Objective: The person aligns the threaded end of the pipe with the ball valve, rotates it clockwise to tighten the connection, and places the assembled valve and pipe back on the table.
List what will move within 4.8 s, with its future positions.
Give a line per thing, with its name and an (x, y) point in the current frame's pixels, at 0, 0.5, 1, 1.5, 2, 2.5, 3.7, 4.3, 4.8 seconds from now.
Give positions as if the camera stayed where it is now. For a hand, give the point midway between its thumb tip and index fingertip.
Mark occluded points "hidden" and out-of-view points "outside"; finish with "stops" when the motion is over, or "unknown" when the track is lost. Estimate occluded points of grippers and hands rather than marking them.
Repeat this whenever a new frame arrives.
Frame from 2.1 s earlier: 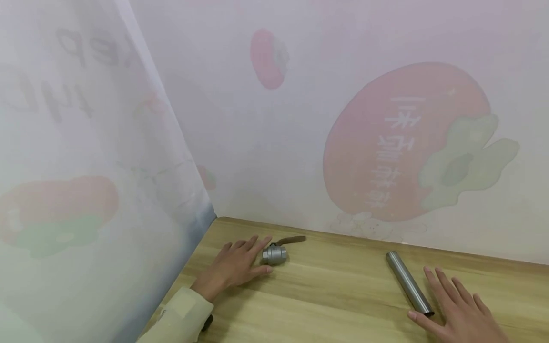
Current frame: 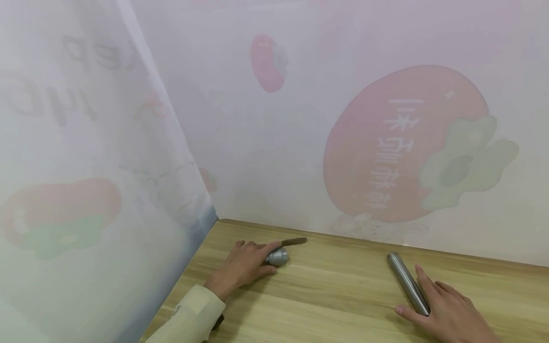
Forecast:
threaded steel pipe: (410, 285) (410, 285) (410, 285) (410, 285) (408, 284) (407, 284) (404, 282) (404, 274) (405, 270)
right hand: (396, 283) (396, 282) (394, 281) (391, 281) (391, 282) (390, 280) (395, 282) (396, 272) (396, 269)

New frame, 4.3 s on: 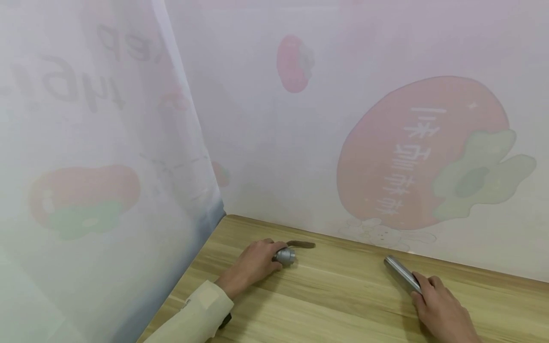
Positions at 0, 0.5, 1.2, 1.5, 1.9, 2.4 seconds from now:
metal ball valve with brown lever: (285, 256) (288, 254) (290, 250) (291, 249) stops
left hand: (274, 255) (279, 253) (284, 249) (284, 248) stops

